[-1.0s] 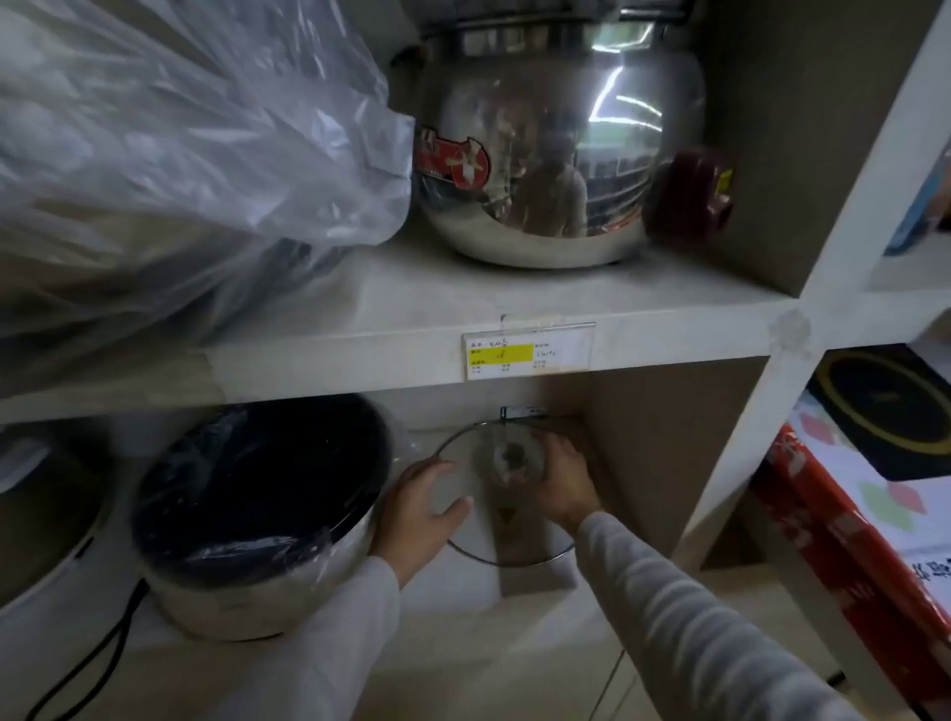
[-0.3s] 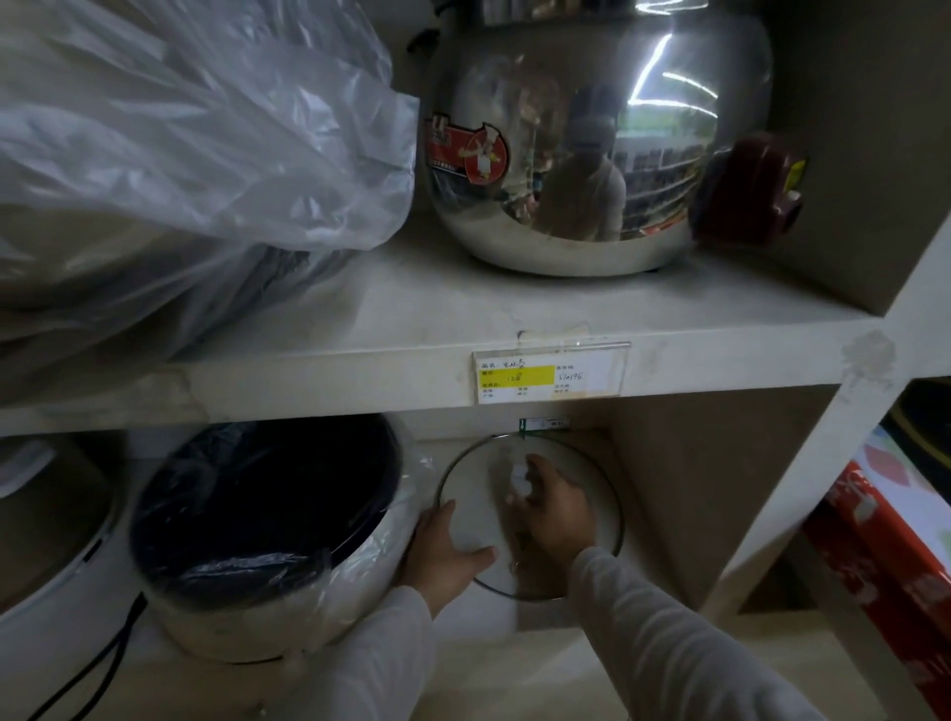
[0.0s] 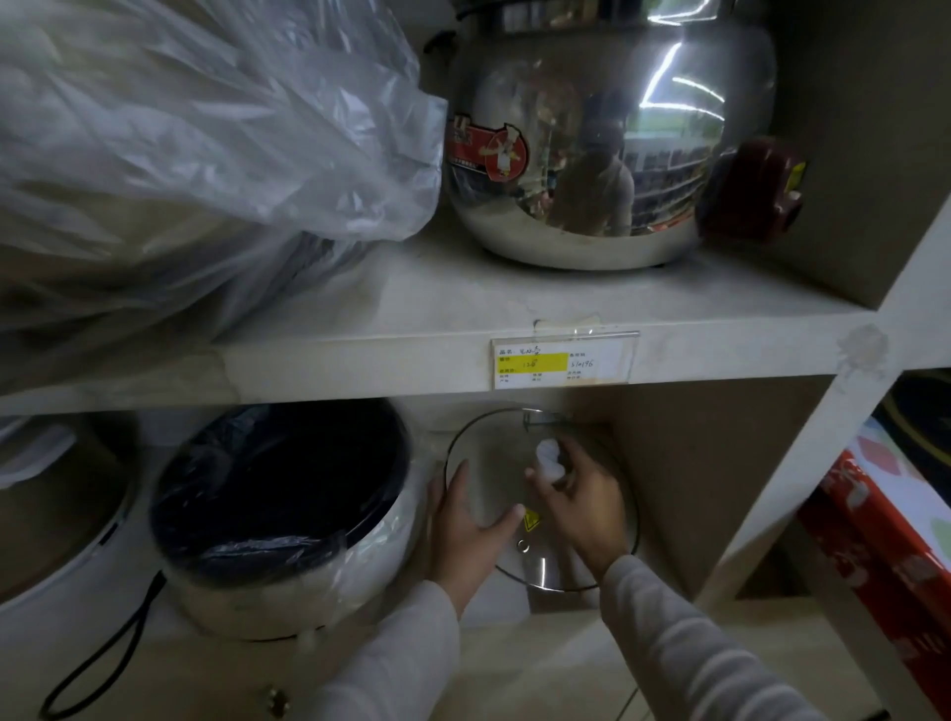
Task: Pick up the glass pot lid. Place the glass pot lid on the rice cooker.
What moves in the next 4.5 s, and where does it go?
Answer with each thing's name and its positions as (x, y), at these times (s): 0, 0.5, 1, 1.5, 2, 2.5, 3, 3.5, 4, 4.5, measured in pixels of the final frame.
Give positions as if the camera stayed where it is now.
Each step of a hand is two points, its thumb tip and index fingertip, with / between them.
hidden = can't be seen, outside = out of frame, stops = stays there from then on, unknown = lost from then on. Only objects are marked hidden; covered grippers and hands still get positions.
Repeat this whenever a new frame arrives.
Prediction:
glass pot lid with white knob: (541, 500) (509, 472) (283, 483) (249, 476) (268, 479) (266, 477) (271, 479) (278, 478) stops
left hand: (526, 509)/(470, 457) (486, 496)/(442, 436) (254, 501)/(230, 449) (205, 495)/(197, 445) (226, 493)/(216, 444) stops
right hand: (531, 467)/(556, 440) (486, 425)/(517, 391) (254, 443)/(301, 402) (218, 440)/(268, 408) (235, 442)/(282, 410) (238, 441)/(280, 408) (242, 447)/(284, 406) (321, 460)/(368, 415) (323, 462)/(373, 417) (320, 466)/(373, 421)

